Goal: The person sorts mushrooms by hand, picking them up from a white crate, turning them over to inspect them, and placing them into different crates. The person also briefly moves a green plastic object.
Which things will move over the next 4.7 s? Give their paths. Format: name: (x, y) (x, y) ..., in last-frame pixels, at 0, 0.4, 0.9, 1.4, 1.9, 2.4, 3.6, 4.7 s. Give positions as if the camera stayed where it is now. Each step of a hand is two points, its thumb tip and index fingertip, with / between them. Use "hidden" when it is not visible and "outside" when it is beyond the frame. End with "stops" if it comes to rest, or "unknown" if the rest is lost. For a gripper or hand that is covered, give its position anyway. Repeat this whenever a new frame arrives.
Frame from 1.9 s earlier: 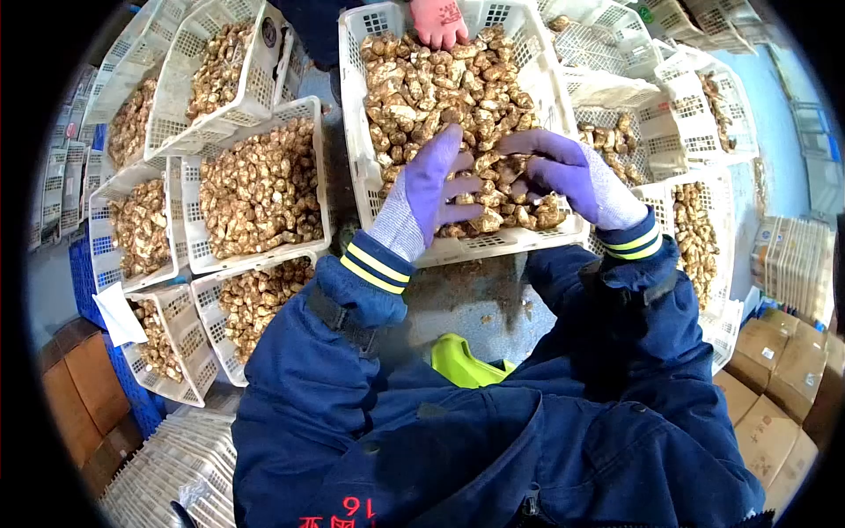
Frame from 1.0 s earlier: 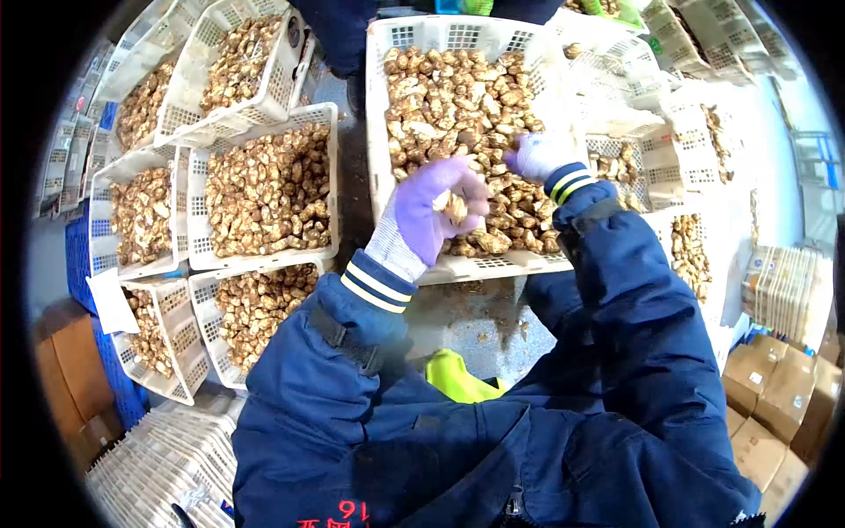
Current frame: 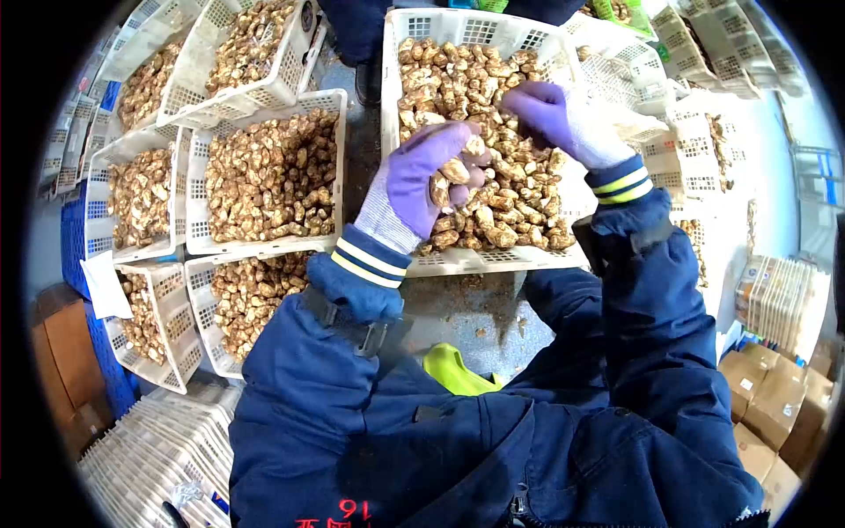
handful of brown mushrooms: (452, 174) (391, 143) (416, 163) (466, 180) (419, 169) (436, 174) (451, 172) (223, 172)
left hand: (454, 132)/(472, 135) (368, 91)/(395, 108) (407, 117)/(427, 107) (455, 119)/(482, 126) (403, 119)/(429, 124) (433, 134)/(447, 113) (456, 121)/(483, 127) (201, 142)/(220, 131)
right hand: (509, 100)/(510, 106) (521, 219)/(502, 196) (525, 131)/(515, 112) (522, 122)/(507, 114) (494, 183)/(500, 166) (487, 208)/(491, 192) (504, 206)/(495, 193) (482, 241)/(483, 215)

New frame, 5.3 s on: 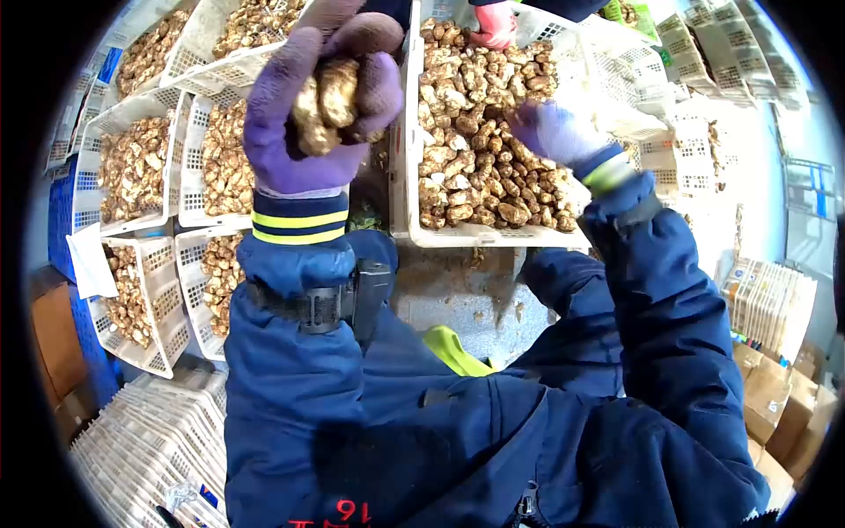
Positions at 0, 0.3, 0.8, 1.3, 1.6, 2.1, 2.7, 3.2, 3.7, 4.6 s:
handful of brown mushrooms: (327, 106) (347, 95) (376, 85) (385, 95) (442, 138) (428, 122) (443, 125) (458, 125) (417, 85) (470, 145)
oblong brown mushroom: hidden hidden hidden hidden hidden hidden (541, 134) (459, 40) hidden hidden
left hand: (272, 57)/outside (314, 40)/(360, 8) (346, 29)/(387, 17) (372, 41)/(406, 30) (471, 77)/(502, 86) (443, 61)/(478, 65) (472, 76)/(492, 79) (484, 70)/(509, 75) (388, 23)/(433, 26) (499, 101)/(496, 92)
right hand: (509, 129)/(516, 121) (526, 149)/(527, 146) (511, 97)/(518, 83) (524, 147)/(520, 134) (521, 57)/(503, 37) (517, 130)/(516, 119) (568, 149)/(536, 122) (492, 83)/(468, 45) (549, 185)/(554, 181) (537, 135)/(544, 128)

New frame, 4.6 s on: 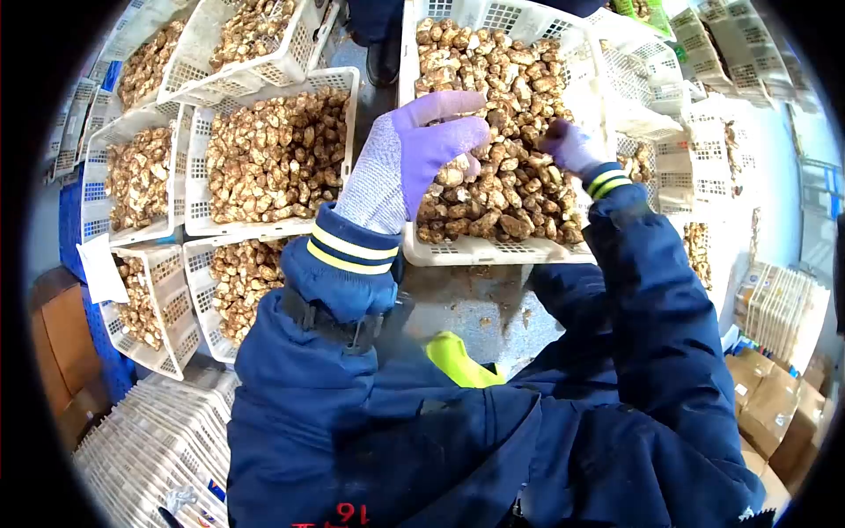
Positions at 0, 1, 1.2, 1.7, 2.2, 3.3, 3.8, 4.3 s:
handful of brown mushrooms: (452, 172) (467, 178) (465, 163) (465, 152) (521, 154) (488, 149) (501, 174) (482, 143)
oblong brown mushroom: hidden hidden hidden hidden hidden hidden (588, 148) (481, 84)
left hand: (480, 123)/(482, 108) (496, 130)/(500, 133) (486, 116)/(493, 121) (492, 124)/(457, 93) (549, 127)/(535, 114) (508, 138)/(521, 98) (537, 132)/(536, 125) (514, 109)/(506, 101)
right hand: (541, 142)/(549, 135) (516, 161)/(512, 143) (514, 163)/(511, 146) (595, 202)/(589, 193) (583, 211)/(567, 180) (559, 147)/(551, 131) (604, 139)/(587, 132) (578, 72)/(568, 62)

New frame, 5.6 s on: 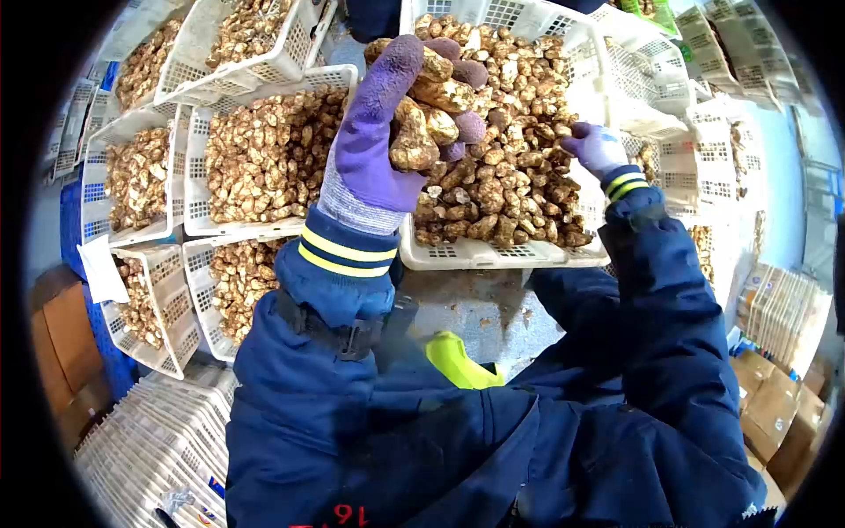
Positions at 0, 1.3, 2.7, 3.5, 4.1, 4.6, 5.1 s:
handful of brown mushrooms: (425, 112) (763, 298) hidden hidden hidden hidden hidden
left hand: (392, 46)/(452, 52) (793, 281)/(776, 257) (554, 411)/(559, 388) (446, 114)/(433, 98) (413, 186)/(390, 162) (448, 142)/(435, 111) (340, 84)/(354, 73)
right hand: (564, 140)/(569, 136) (751, 344)/(753, 328) (646, 378)/(622, 339) (550, 310)/(544, 304) (544, 268)/(553, 248) (551, 171)/(550, 141) (419, 92)/(428, 58)

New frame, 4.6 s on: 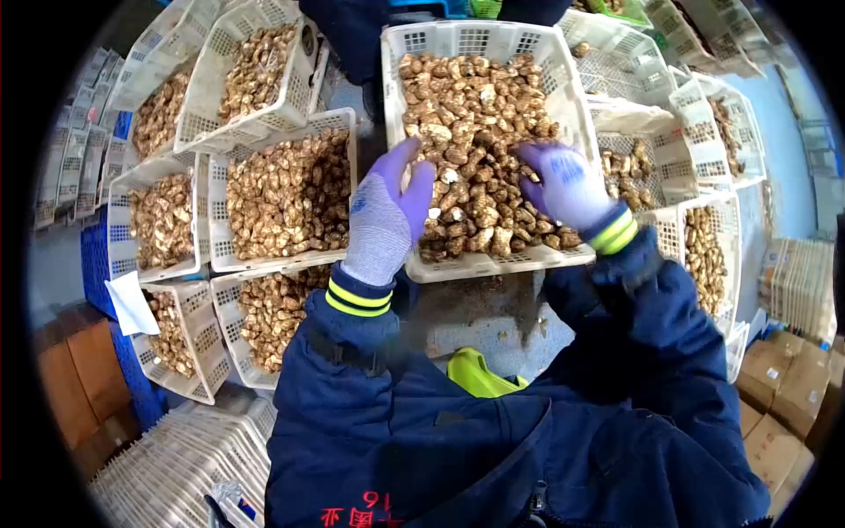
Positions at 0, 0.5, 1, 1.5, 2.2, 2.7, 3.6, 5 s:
handful of brown mushrooms: hidden hidden hidden hidden hidden (415, 191) (384, 178) (396, 204)
left hand: (424, 165)/(413, 142) (330, 131)/(342, 120) (345, 135)/(359, 124) (380, 151)/(395, 146) (410, 158)/(421, 163) (407, 160)/(417, 147) (377, 150)/(380, 135) (383, 150)/(406, 144)
right hand: (523, 177)/(518, 150) (407, 126)/(411, 94) (481, 148)/(481, 126) (457, 188)/(446, 175) (482, 180)/(474, 169) (500, 106)/(480, 85) (504, 175)/(509, 167) (406, 151)/(416, 142)

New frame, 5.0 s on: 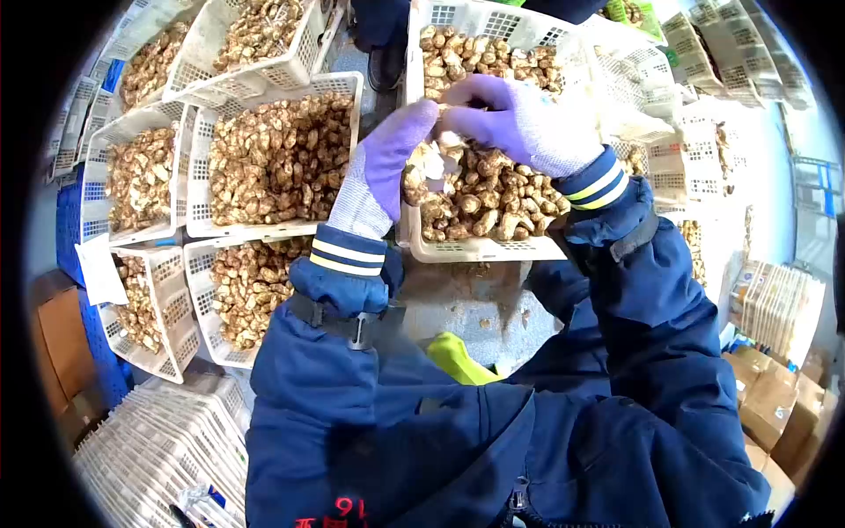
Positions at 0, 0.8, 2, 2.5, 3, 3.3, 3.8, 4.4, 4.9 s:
handful of brown mushrooms: (425, 173) (378, 131) (420, 153) (449, 148) hidden hidden hidden hidden hidden
large brown mushroom: hidden hidden hidden hidden hidden hidden hidden (547, 149) (396, 88)
left hand: (424, 112)/(442, 112) (334, 88)/(383, 86) (382, 106)/(425, 95) (405, 117)/(449, 104) (227, 52)/(283, 46) (402, 97)/(437, 102) (396, 92)/(432, 94) (545, 149)/(548, 149) (374, 75)/(410, 57)
right hand: (453, 117)/(458, 111) (426, 177)/(430, 154) (469, 100)/(465, 96) (541, 86)/(496, 75) (596, 179)/(585, 168) (534, 124)/(525, 102) (469, 135)/(480, 115) (557, 119)/(516, 96) (513, 167)/(509, 140)

